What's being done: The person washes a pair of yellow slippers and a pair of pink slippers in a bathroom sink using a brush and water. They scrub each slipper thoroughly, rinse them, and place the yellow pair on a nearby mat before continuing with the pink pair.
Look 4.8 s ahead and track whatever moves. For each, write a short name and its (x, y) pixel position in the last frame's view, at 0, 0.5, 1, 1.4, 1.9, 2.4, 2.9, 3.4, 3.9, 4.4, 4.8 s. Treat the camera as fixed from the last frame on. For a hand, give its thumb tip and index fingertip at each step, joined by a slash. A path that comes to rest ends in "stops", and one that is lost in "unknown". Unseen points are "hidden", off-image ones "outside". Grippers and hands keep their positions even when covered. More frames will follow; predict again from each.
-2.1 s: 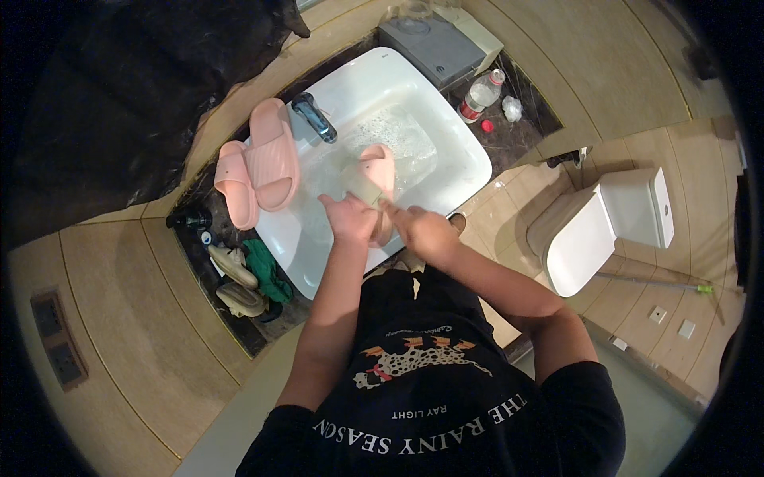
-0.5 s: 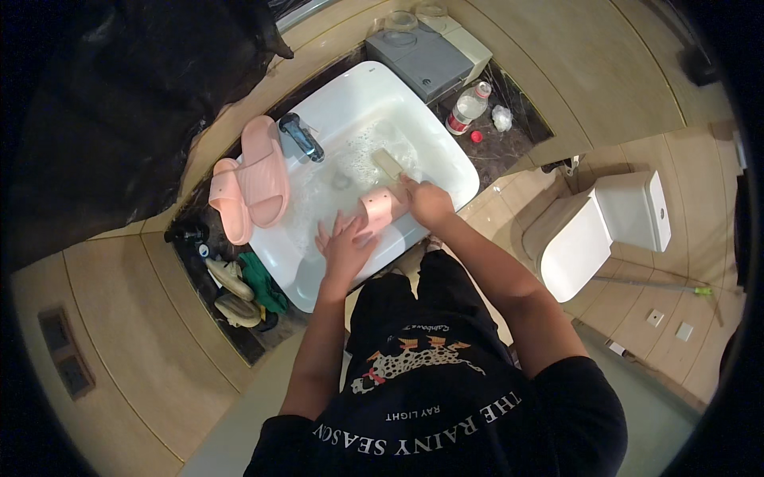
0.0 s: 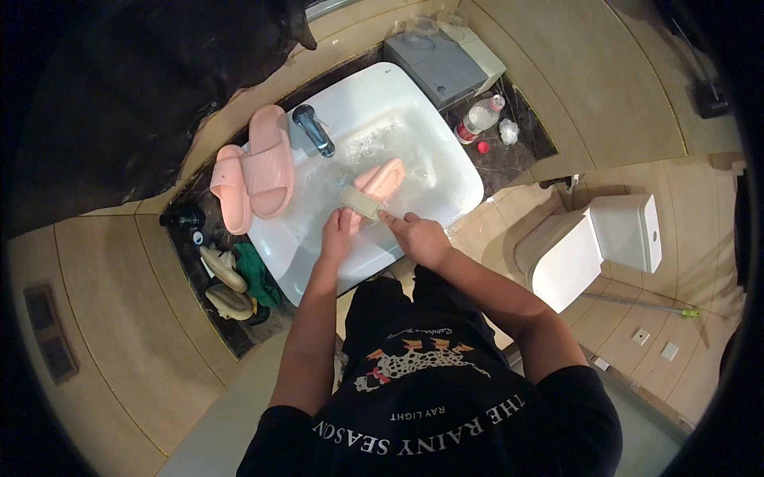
pink slipper: (375, 191) (369, 188) (367, 187) (366, 198) (361, 205) (364, 202) (362, 205) (362, 201) (357, 199) (365, 203) (363, 207)
cream scrub brush: (368, 207) (360, 211) (354, 213) (360, 210) (384, 183) (394, 175) (397, 182) (365, 203) (344, 243) (385, 218) (400, 178)
left hand: (351, 211)/(349, 214) (358, 220)/(350, 216) (359, 220)/(351, 209) (347, 215)/(344, 210) (347, 213)/(342, 206) (348, 213)/(342, 206) (344, 212)/(344, 209) (326, 212)/(338, 209) (307, 217)/(334, 207) (332, 212)/(343, 205) (335, 212)/(342, 206)
right hand: (403, 227)/(388, 209) (390, 232)/(377, 214) (384, 226)/(372, 211) (384, 223)/(376, 211) (400, 202)/(391, 188) (406, 196)/(403, 184) (410, 197)/(406, 189) (388, 228)/(378, 208) (377, 264)/(358, 246) (423, 228)/(403, 217) (420, 188)/(411, 179)

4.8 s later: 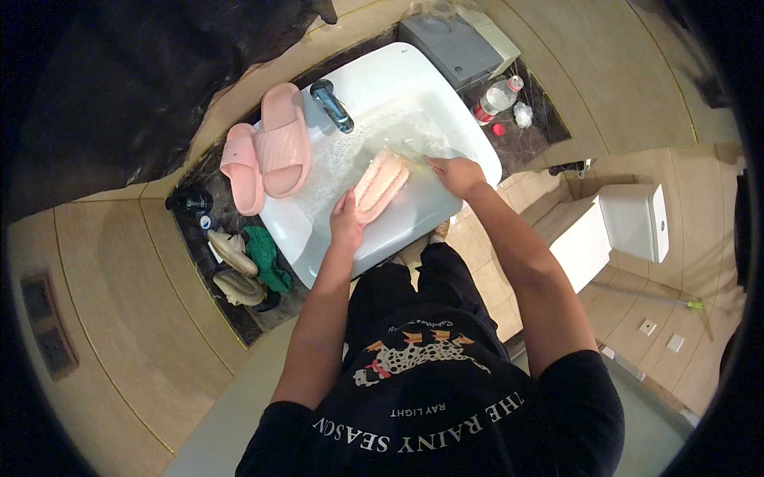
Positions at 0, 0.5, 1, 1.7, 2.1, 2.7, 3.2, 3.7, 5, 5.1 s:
pink slipper: (378, 187) (382, 177) (379, 170) (365, 182) (363, 173) stops
cream scrub brush: (417, 159) (378, 186) (407, 151) (381, 156) (372, 189) (372, 177) (368, 195) (373, 175) (404, 191) (430, 173)
left hand: (351, 192)/(357, 187) (361, 192)/(355, 182) (390, 198)/(362, 178) (343, 183)/(366, 181) (343, 187)/(367, 178) (354, 192)/(377, 179) (350, 191)/(378, 182) (359, 187)/(383, 176) (353, 177)/(375, 173) (350, 177)/(371, 171)
right hand: (437, 168)/(428, 160) (406, 203)/(395, 189) (423, 174)/(418, 161) (401, 186)/(396, 167) (390, 203)/(388, 198) (372, 185)/(380, 175) (389, 222)/(380, 201) (382, 192)/(383, 172) (430, 215)/(421, 195) (451, 207)/(446, 183)

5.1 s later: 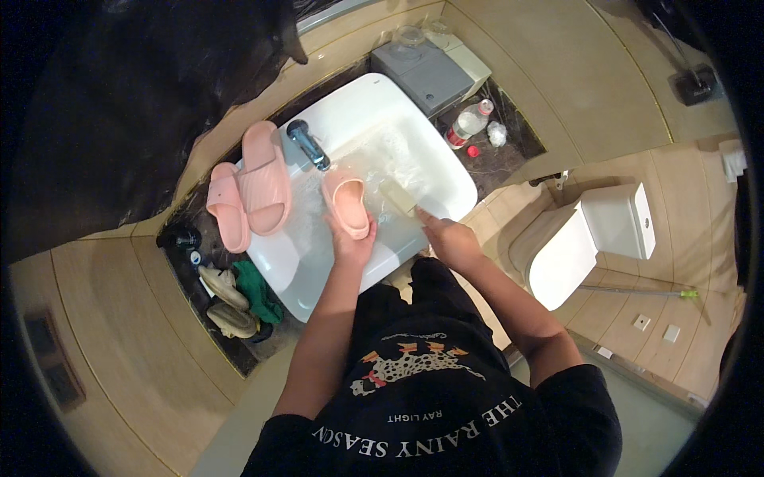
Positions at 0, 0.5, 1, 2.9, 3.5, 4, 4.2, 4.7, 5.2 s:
pink slipper: (346, 202) (358, 200) (358, 204) (378, 195) (378, 197) (371, 203) (366, 212) (364, 217) (370, 210)
cream scrub brush: (406, 203) (496, 177) (468, 157) hidden hidden (477, 173) (477, 173) (457, 163) (457, 164)
clear plastic bottle with red label: (468, 124) (468, 124) (468, 124) (438, 166) (434, 170) (487, 122) (482, 117) (473, 120) (473, 120)
left hand: (330, 210)/(350, 203) (357, 216)/(362, 215) (382, 230)/(359, 216) (362, 215)/(381, 208) (361, 216)/(379, 208) (354, 225)/(371, 215) (348, 235)/(368, 226) (345, 241)/(369, 228) (354, 232)/(372, 222)
right hand: (428, 234)/(422, 211) (497, 205)/(502, 194) (464, 166)/(472, 146) (462, 179)/(447, 139) (460, 185)/(447, 143) (475, 136)/(488, 111) (468, 126)/(479, 110) (468, 175)/(479, 163) (481, 196)/(473, 178)

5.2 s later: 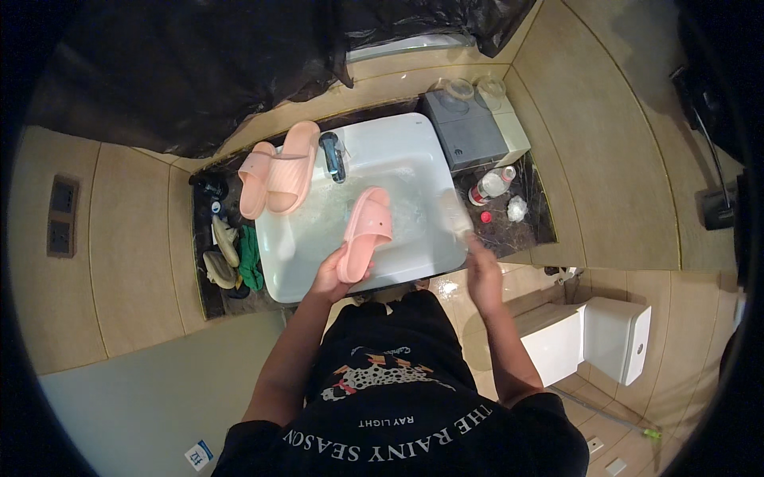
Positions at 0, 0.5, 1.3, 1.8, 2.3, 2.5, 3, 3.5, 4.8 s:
pink slipper: (365, 231) (362, 223) (373, 225) (373, 218) (369, 208) (366, 208) (367, 215) (384, 245) (390, 248)
cream scrub brush: (460, 222) (372, 215) (391, 193) (384, 198) (370, 216) (377, 208) (395, 204) (414, 228) (421, 236)
left hand: (343, 243)/(364, 242) (346, 234)/(365, 232) (368, 252)/(366, 229) (368, 248)/(360, 220) (361, 244)/(353, 217) (360, 241)/(345, 211) (362, 244)/(337, 207) (379, 269)/(349, 222) (385, 273)/(357, 223)
right hand: (469, 259)/(467, 239) (397, 243)/(389, 225) (412, 225)/(404, 206) (406, 236)/(398, 216) (397, 246)/(387, 227) (406, 238)/(398, 219) (414, 237)/(408, 220) (425, 250)/(421, 237) (435, 266)/(429, 250)

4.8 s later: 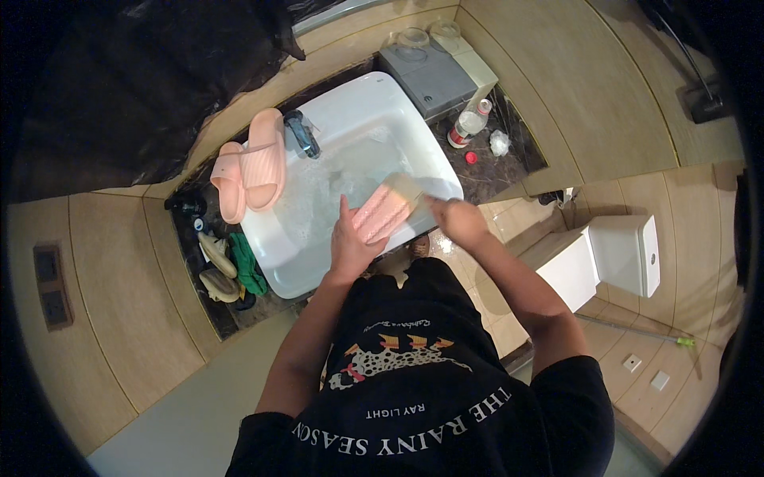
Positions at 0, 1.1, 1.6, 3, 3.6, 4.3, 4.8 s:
cream scrub brush: (412, 192) (409, 195) (386, 214) (375, 221) (392, 201) (408, 194) (421, 173)
left hand: (386, 238)/(344, 194) (385, 237)/(349, 195) (386, 235)/(348, 194) (385, 233)/(343, 192) (386, 237)/(354, 193) (383, 235)/(355, 192) (370, 218)/(359, 207)
right hand: (435, 218)/(424, 203) (427, 219)/(422, 203) (416, 236)/(405, 216) (408, 242)/(395, 223) (419, 222)/(411, 205) (424, 224)/(418, 204) (440, 205)/(430, 185)

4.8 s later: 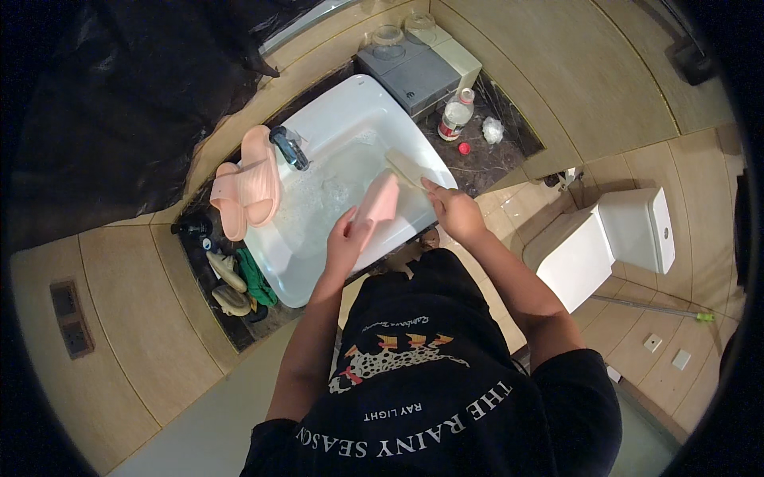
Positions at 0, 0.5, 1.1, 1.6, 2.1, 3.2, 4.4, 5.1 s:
pink slipper: (375, 207) (378, 215) (362, 190) (353, 188) (349, 189) (336, 180) (331, 184) (330, 194)
cream scrub brush: (412, 172) (390, 205) (368, 203) (370, 173) (373, 146) (339, 185) (360, 182) (366, 186)
left hand: (366, 222)/(356, 212) (370, 226)/(378, 225) (356, 223)/(353, 208) (349, 215)/(343, 199) (340, 211)/(337, 196) (319, 205)/(332, 195) (304, 208)/(324, 202) (299, 217)/(314, 207)
right hand: (434, 202)/(422, 183) (415, 223)/(403, 207) (397, 219)/(385, 203) (400, 192)/(388, 174) (398, 175)/(389, 157) (380, 201)/(365, 182) (410, 184)/(386, 175) (419, 171)/(389, 173)

